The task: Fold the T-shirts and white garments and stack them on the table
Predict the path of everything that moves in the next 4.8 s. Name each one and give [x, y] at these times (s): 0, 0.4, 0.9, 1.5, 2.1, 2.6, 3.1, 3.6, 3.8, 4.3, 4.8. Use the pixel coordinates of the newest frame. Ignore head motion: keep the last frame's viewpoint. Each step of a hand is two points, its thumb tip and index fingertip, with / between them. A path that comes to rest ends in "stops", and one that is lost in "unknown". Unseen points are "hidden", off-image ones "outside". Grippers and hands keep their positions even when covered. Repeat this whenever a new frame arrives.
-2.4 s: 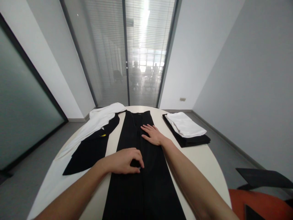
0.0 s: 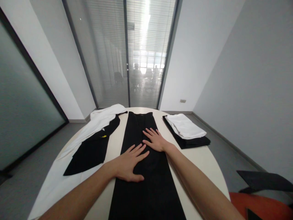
black trousers: [144, 159] [145, 159] [145, 159] [145, 161] [144, 159] [145, 157] [144, 151] stops
left hand: [143, 183]/[150, 152] [143, 192]/[151, 157] [144, 195]/[151, 157] [126, 148]/[123, 147] [128, 148]/[127, 146] [129, 151]/[128, 142] [125, 159]/[123, 159] [127, 196]/[129, 182] [129, 196]/[130, 182] [130, 196]/[129, 182] [131, 194]/[129, 179]
right hand: [143, 141]/[143, 131] [145, 140]/[142, 130] [144, 140]/[141, 134] [160, 141]/[162, 142] [160, 144]/[156, 141] [156, 147]/[153, 140] [149, 169]/[151, 166] [151, 193]/[145, 189] [150, 199]/[144, 192] [144, 201]/[142, 192] [145, 192]/[143, 186]

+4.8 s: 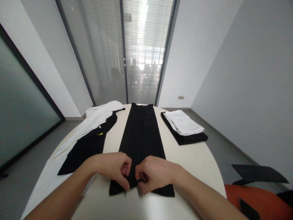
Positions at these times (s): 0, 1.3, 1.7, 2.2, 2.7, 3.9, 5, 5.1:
black trousers: [142, 147] [143, 139] [141, 134] [141, 133] [141, 137] [141, 144] [141, 144] [141, 141]
left hand: [127, 193]/[125, 177] [136, 146]/[134, 147] [132, 140]/[129, 138] [130, 139]/[127, 129] [126, 148]/[125, 135] [124, 157]/[127, 149] [125, 152]/[128, 148] [126, 145]/[128, 140]
right hand: [142, 190]/[140, 183] [155, 159]/[144, 143] [151, 143]/[148, 133] [153, 139]/[150, 132] [157, 149]/[155, 143] [164, 157]/[163, 149] [157, 145]/[155, 143] [157, 139]/[155, 137]

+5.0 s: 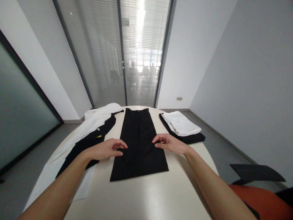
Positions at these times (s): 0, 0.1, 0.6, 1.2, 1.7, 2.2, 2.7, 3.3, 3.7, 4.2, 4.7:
black trousers: [139, 145] [139, 143] [139, 138] [139, 156] [139, 144] [139, 145] [140, 144] [141, 156] [141, 161] [139, 155] [141, 167]
left hand: [123, 154]/[127, 150] [124, 147]/[126, 142] [127, 140]/[125, 130] [124, 151]/[129, 140] [125, 132]/[122, 128] [120, 136]/[116, 139] [123, 134]/[121, 131] [122, 152]/[125, 143] [122, 146]/[126, 137] [125, 138]/[123, 131] [123, 139]/[124, 130]
right hand: [155, 146]/[153, 144] [154, 141]/[153, 139] [153, 137]/[152, 134] [158, 153]/[152, 146] [153, 137]/[152, 131] [156, 137]/[155, 131] [157, 136]/[155, 134] [158, 150]/[157, 145] [158, 143]/[155, 138] [154, 136]/[153, 131] [158, 137]/[155, 132]

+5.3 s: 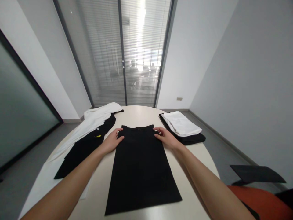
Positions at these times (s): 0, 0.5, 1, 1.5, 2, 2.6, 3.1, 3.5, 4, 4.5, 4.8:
black trousers: [141, 169] [141, 170] [141, 169] [141, 168] [141, 168] [141, 168] [142, 158] [142, 156] [141, 147] stops
left hand: [126, 137]/[124, 130] [123, 131]/[121, 124] [122, 130]/[120, 125] [122, 130]/[120, 125] [128, 136]/[129, 129] [135, 154]/[138, 141] [130, 143]/[128, 133] [125, 138]/[122, 131] [123, 136]/[121, 132] [126, 164]/[121, 160] [121, 176]/[124, 166]
right hand: [155, 136]/[153, 130] [158, 130]/[157, 125] [156, 130]/[154, 126] [156, 130]/[153, 131] [147, 140]/[145, 132] [140, 162]/[137, 143] [141, 151]/[142, 136] [141, 209]/[124, 165] [139, 177]/[131, 151] [144, 154]/[138, 144] [144, 154]/[139, 143]

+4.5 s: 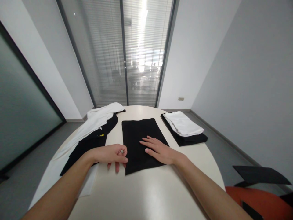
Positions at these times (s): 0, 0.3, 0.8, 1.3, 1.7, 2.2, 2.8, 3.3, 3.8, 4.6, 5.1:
black trousers: [143, 145] [143, 145] [143, 148] [145, 153] [144, 164] [144, 164] [145, 166] [146, 165] [144, 147] [146, 158] [144, 151]
left hand: [129, 162]/[124, 158] [125, 173]/[127, 164] [131, 145]/[130, 148] [126, 138]/[125, 133] [126, 143]/[124, 137] [129, 134]/[127, 135] [129, 132]/[127, 133] [127, 132]/[126, 129] [126, 126]/[125, 124] [126, 155]/[128, 156] [119, 163]/[128, 152]
right hand: [146, 153]/[140, 143] [146, 153]/[141, 142] [149, 179]/[140, 146] [154, 141]/[154, 133] [157, 145]/[156, 140] [158, 132]/[159, 127] [155, 130]/[156, 129] [159, 128]/[160, 125] [160, 126]/[162, 123] [169, 159]/[169, 154] [168, 158]/[160, 150]

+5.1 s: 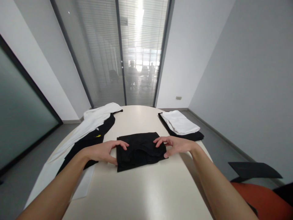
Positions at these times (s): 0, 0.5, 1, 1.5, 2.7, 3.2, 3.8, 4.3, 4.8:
black trousers: [141, 151] [141, 151] [142, 151] [141, 147] [139, 144] stops
left hand: [116, 164]/[126, 152] [125, 146]/[126, 138] [126, 141]/[122, 138] [126, 139]/[122, 137] [124, 143]/[121, 133] [120, 143]/[122, 138] [118, 149]/[123, 150] [120, 171]/[125, 155] [123, 152]/[122, 150]
right hand: [165, 157]/[158, 149] [162, 148]/[154, 133] [154, 134]/[153, 129] [155, 134]/[153, 128] [136, 159]/[135, 151] [138, 153]/[137, 153] [142, 156]/[141, 156] [145, 163]/[141, 151] [152, 150]/[151, 147]

